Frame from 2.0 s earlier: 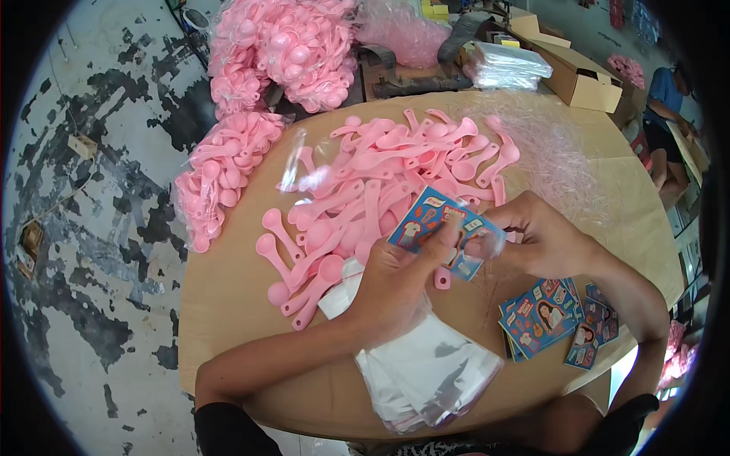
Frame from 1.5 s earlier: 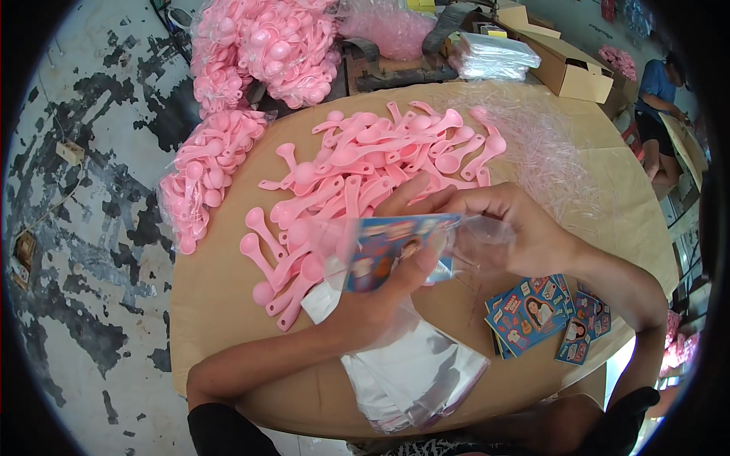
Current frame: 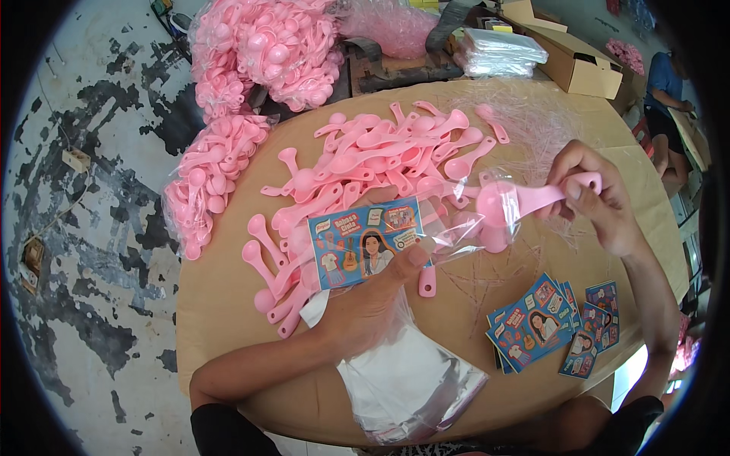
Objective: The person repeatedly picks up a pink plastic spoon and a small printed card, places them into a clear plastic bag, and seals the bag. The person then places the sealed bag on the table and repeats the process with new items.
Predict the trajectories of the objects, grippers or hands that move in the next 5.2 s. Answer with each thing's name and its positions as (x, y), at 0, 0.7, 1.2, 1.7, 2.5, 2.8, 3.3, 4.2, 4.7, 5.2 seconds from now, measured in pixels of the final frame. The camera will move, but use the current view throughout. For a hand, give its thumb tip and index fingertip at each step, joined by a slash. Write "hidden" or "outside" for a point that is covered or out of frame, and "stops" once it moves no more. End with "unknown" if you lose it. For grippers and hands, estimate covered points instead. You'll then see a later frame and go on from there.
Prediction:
blue printed card with yellow back: (367, 243) (553, 113) (517, 201) (453, 302) (457, 331) (459, 335) (460, 337) (460, 334) (454, 308) (451, 298)
clear plastic bag: (405, 236) (579, 116) (458, 279) (442, 269) (458, 291) (460, 302) (460, 306) (463, 297) (457, 284) (456, 267)
pink plastic spoon: (534, 199) (646, 125) (441, 298) (431, 268) (452, 290) (455, 293) (453, 296) (457, 294) (446, 257) (448, 258)
left hand: (413, 241)/(388, 186) (385, 232)/(411, 185) (476, 341)/(473, 241) (441, 330)/(461, 278) (435, 260)/(455, 238) (436, 264)/(444, 223) (437, 271)/(446, 235) (446, 266)/(473, 263) (434, 241)/(449, 203) (432, 253)/(450, 221)
right hand: (567, 184)/(552, 184) (628, 129)/(617, 103) (453, 244)/(446, 245) (435, 228)/(439, 219) (468, 191)/(476, 182) (447, 237)/(446, 214) (464, 243)/(469, 227) (555, 98)/(544, 72) (464, 263)/(459, 241) (479, 242)/(461, 221)

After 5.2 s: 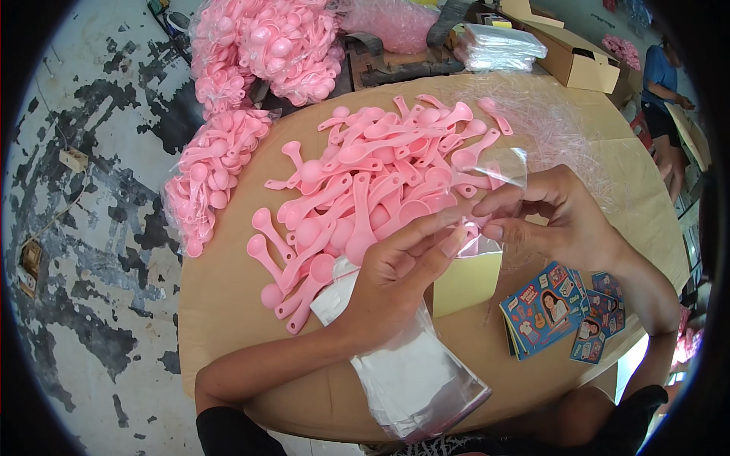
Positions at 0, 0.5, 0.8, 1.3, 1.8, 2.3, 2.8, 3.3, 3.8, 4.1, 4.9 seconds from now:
blue printed card with yellow back: (467, 284) (473, 296) (476, 300) (483, 290) (485, 291) (646, 264) hidden hidden hidden hidden hidden
clear plastic bag: (471, 253) (475, 279) (476, 284) (486, 275) (487, 274) (654, 248) hidden hidden hidden hidden hidden
pink plastic spoon: (470, 239) (474, 251) (474, 256) (479, 246) (483, 243) hidden hidden hidden hidden hidden hidden
clear plastic bag: hidden hidden hidden hidden hidden hidden hidden (412, 395) (412, 395) (411, 384) (405, 310)
left hand: (447, 239)/(463, 207) (437, 254)/(455, 246) (448, 255)/(447, 260) (472, 293)/(457, 255) (476, 287)/(471, 200) (477, 270)/(481, 243) (477, 273)/(486, 263) (451, 274)/(456, 263) (428, 375)/(426, 363) (401, 319)/(412, 339) (439, 273)/(450, 229)
right hand: (493, 228)/(475, 207) (520, 243)/(499, 250) (527, 259)/(508, 261) (524, 227)/(511, 210) (497, 257)/(487, 220) (693, 216)/(688, 170) (647, 360)/(651, 350) (435, 345)/(442, 310) (455, 305)/(448, 289) (446, 345)/(440, 328) (507, 289)/(500, 268)

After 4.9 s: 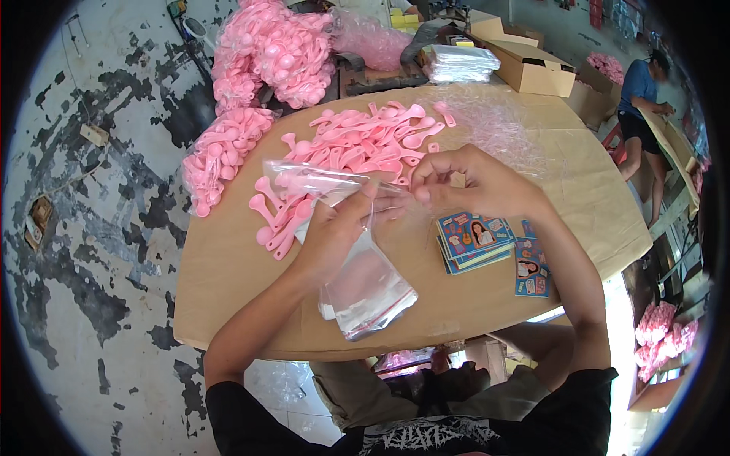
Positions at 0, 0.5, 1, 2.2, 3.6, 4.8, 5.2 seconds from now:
clear plastic bag: (348, 189) (382, 207) (332, 185) (361, 197) (318, 173) (337, 182) (369, 154)
blue printed card with yellow back: (473, 235) (467, 220) (424, 172) (384, 196) (300, 174) (321, 188) (390, 163)
pink plastic spoon: (440, 167) (440, 167) (440, 167) (440, 167) (444, 126) (379, 162) (412, 155)
left hand: (374, 185)/(388, 170) (382, 191)/(387, 177) (352, 177)/(352, 166) (398, 204)/(397, 184) (330, 163)/(322, 141) (356, 179)/(361, 153) (359, 180)/(352, 147)
right hand: (422, 198)/(421, 192) (467, 221)/(470, 208) (428, 186)/(419, 186) (406, 217)/(394, 208) (466, 118)/(462, 117) (412, 142)/(411, 127) (402, 93)/(422, 92)

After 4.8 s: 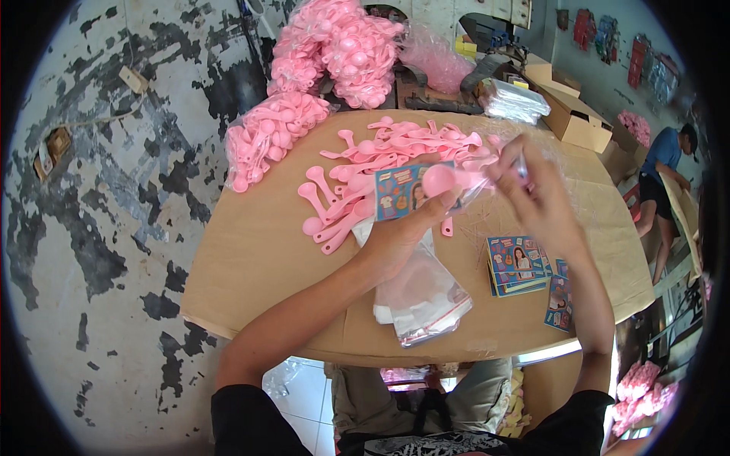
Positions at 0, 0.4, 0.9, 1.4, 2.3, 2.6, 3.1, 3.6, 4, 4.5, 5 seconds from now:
clear plastic bag: (439, 188) (501, 172) (453, 235) (442, 237) (430, 226) (431, 216) (429, 206) (427, 204) (430, 197) (427, 201) (426, 208)
blue printed card with yellow back: (413, 190) (498, 184) (449, 262) (440, 256) (429, 242) (435, 228) (433, 221) (429, 219) (431, 207) (426, 210) (425, 212)
pink plastic spoon: (459, 179) (496, 180) (451, 213) (442, 208) (427, 193) (425, 189) (422, 183) (419, 177) hidden hidden hidden
left hand: (442, 190)/(440, 166) (441, 191)/(434, 158) (459, 214)/(465, 203) (419, 184)/(425, 166) (412, 172)/(423, 155) (420, 177)/(427, 176) (411, 164)/(427, 168) (402, 156)/(418, 145) (408, 161)/(418, 152) (401, 164)/(411, 150) (396, 166)/(405, 162)
right hand: (500, 168)/(499, 155) (509, 124)/(525, 129) (454, 148)/(450, 143) (442, 167)/(438, 151) (510, 117)/(501, 121) (550, 130)/(551, 125) (431, 175)/(429, 173) (432, 177)/(419, 169) (441, 158)/(423, 147) (443, 160)/(419, 147) (455, 162)/(432, 162)

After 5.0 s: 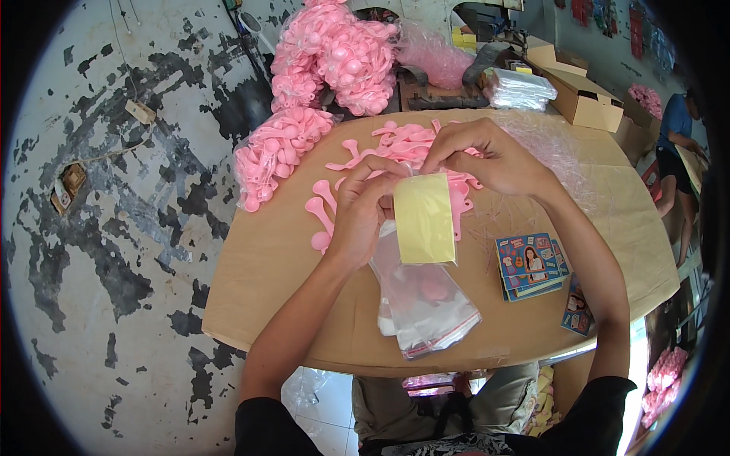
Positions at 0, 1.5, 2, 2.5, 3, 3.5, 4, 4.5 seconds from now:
clear plastic bag: hidden (424, 295) (424, 295) (424, 287) (463, 266) (508, 223) (417, 186) (420, 186)
blue printed card with yellow back: (528, 260) (528, 260) (528, 260) (528, 260) (528, 260) (528, 260) (504, 279) (520, 268)
left hand: (390, 174)/(399, 169) (441, 200)/(438, 192) (415, 198)/(413, 188) (413, 206)/(420, 195) (434, 218)/(430, 216) (454, 263)/(459, 224) (406, 178)/(434, 194) (414, 184)/(436, 204)
right hand: (450, 164)/(425, 166) (615, 317)/(615, 297) (524, 229)/(520, 206) (426, 274)/(429, 226) (446, 241)/(451, 232) (483, 190)/(483, 185) (513, 310)/(491, 277) (530, 285)/(529, 253)

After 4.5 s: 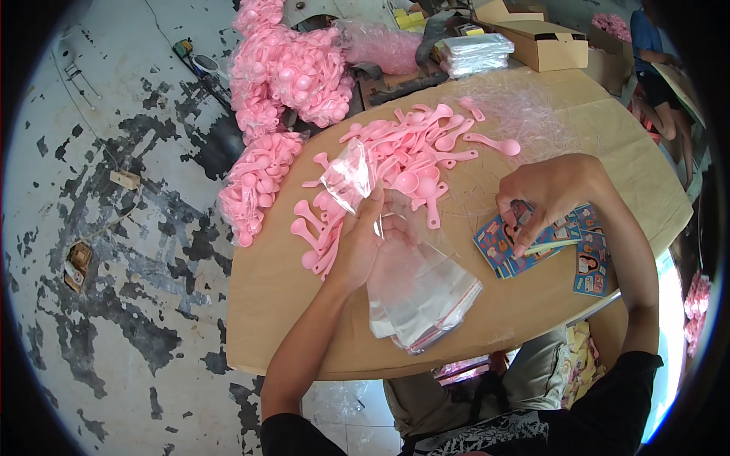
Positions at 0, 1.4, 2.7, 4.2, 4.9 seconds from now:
clear plastic bag: (363, 194) (410, 241) (369, 211) (390, 228) (380, 222)
blue printed card with yellow back: (510, 242) (470, 232) (436, 175) (401, 221) (372, 213)
left hand: (374, 187)/(404, 200) (430, 230)/(426, 221) (392, 189)/(400, 175) (402, 199)/(420, 173) (404, 201)/(405, 186)
right hand: (524, 257)/(518, 222) (471, 225)/(483, 214) (455, 178)/(451, 169) (432, 216)/(431, 224) (491, 157)/(483, 140)

